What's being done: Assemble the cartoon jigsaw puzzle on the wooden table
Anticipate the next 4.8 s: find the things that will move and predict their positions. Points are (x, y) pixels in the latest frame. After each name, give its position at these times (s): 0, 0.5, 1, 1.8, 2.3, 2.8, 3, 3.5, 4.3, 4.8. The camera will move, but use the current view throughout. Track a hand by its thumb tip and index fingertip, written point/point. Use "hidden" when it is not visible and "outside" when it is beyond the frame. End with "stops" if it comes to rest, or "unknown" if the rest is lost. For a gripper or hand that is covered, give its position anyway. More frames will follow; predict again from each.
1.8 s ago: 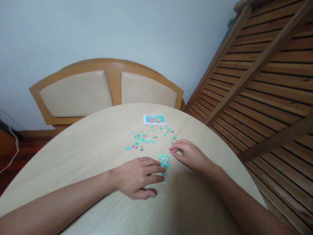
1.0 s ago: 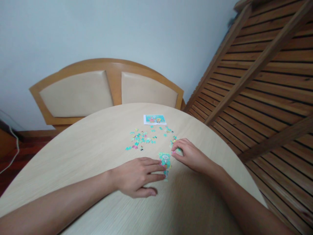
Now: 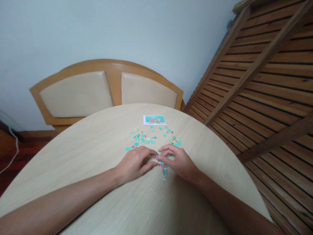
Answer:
pink puzzle piece: (158, 157) (156, 157) (156, 156) (158, 158) (157, 157) (157, 159) (157, 160) (157, 163) (157, 166) (157, 167)
left hand: (157, 163)/(157, 156) (156, 161)/(157, 158) (156, 161)/(155, 157) (154, 160)/(156, 158) (153, 160)/(154, 161) (152, 160)/(152, 164) (152, 161)/(151, 165) (152, 163)/(152, 167) stops
right hand: (157, 157)/(158, 153) (157, 156)/(157, 156) (158, 157)/(157, 155) (158, 156)/(157, 154) (158, 158)/(158, 155) (159, 159)/(157, 156) (159, 160)/(157, 157) (165, 162)/(162, 158) (160, 166)/(156, 160) (160, 165)/(155, 160)

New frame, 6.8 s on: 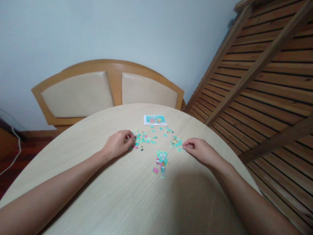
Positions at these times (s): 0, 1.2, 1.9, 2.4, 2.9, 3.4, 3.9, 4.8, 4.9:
pink patterned puzzle piece: (136, 148) (138, 148) (159, 156) (158, 158) (156, 160) stops
left hand: (133, 139)/(133, 140) (139, 150)/(139, 153) (155, 157)/(157, 160) (155, 158)/(155, 161) (156, 161)/(156, 163) (156, 162)/(156, 163) (155, 168)/(158, 164) (157, 167)/(157, 167) (157, 167)/(157, 168)
right hand: (183, 147)/(183, 148) (168, 164)/(163, 157) (165, 163)/(160, 156) (162, 164)/(157, 156) stops

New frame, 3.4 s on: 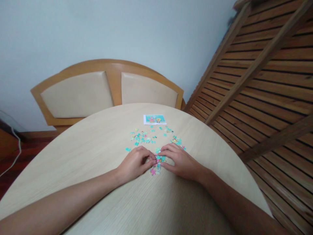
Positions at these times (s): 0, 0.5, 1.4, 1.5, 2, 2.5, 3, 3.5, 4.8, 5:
left hand: (156, 161)/(156, 162) (155, 168)/(158, 163) (157, 166)/(157, 167) (157, 167)/(157, 168) (154, 175)/(155, 171) (152, 176)/(155, 174) (154, 174)/(152, 170) (155, 170)/(154, 168) (155, 171)/(154, 171) (155, 172)/(156, 170)

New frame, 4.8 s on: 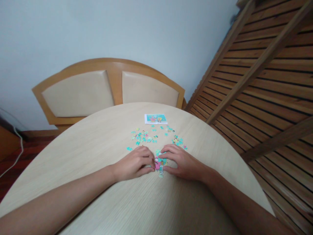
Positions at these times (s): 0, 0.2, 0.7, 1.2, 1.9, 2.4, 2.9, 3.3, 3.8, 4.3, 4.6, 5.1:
light pink puzzle piece: (147, 136) (147, 136) (147, 136) (147, 136) (147, 136) (147, 136) (147, 141) (148, 145) (149, 151) (152, 157) stops
left hand: (156, 171)/(155, 171) (156, 172)/(157, 170) (155, 168)/(160, 169) (152, 164)/(161, 163) (149, 158)/(153, 161) (147, 155)/(151, 148) (152, 153)/(151, 139) (148, 152)/(152, 145) (149, 152)/(152, 148) (153, 157)/(156, 154) (154, 160)/(157, 158) (154, 158)/(156, 156)
right hand: (164, 169)/(158, 160) (163, 168)/(157, 159) (186, 145)/(186, 145) (187, 147)/(185, 145) (186, 147)/(186, 146) (185, 147)/(183, 146) (183, 147)/(179, 146) (182, 146)/(178, 146) (161, 169)/(156, 157) (163, 170)/(157, 157) (162, 171)/(155, 158) (160, 172)/(154, 158)

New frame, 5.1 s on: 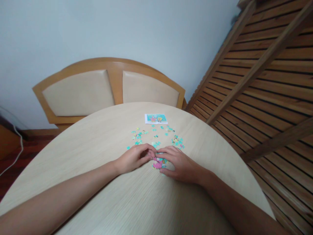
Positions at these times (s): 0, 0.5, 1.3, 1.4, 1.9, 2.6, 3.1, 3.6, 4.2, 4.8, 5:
left hand: (154, 157)/(156, 155) (158, 158)/(158, 152) (156, 157)/(158, 159) (156, 158)/(158, 159) (157, 160)/(159, 160) (156, 160)/(157, 161) (157, 161)/(157, 161) (153, 168)/(157, 169) (153, 168)/(157, 170) (153, 168)/(158, 170) (153, 170)/(161, 170)
right hand: (160, 171)/(154, 158) (160, 155)/(160, 158) (160, 164)/(157, 161) (160, 164)/(157, 162) (160, 166)/(158, 164) (162, 171)/(157, 166) (162, 173)/(157, 166) (186, 143)/(184, 145) (184, 146)/(183, 146) (185, 149)/(183, 147) (186, 150)/(183, 147)

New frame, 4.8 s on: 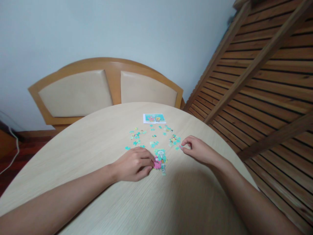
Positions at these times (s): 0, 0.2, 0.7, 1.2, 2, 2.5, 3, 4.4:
pink and teal puzzle piece: (181, 148) (181, 147) (182, 148) (181, 148) (180, 147) (180, 147) (183, 144) (155, 159)
left hand: (152, 168)/(157, 169) (152, 169)/(160, 170) (153, 176)/(163, 174) (154, 176)/(163, 174) (153, 175)/(163, 175) (154, 174)/(163, 174) (154, 173)/(163, 174) (155, 159)/(155, 159)
right hand: (184, 148)/(181, 146) (184, 149)/(181, 147) (184, 149)/(180, 147) (174, 139)/(171, 134) (184, 133)/(181, 132) (186, 141)/(186, 141) (183, 145)/(181, 144) (159, 169)/(156, 159)

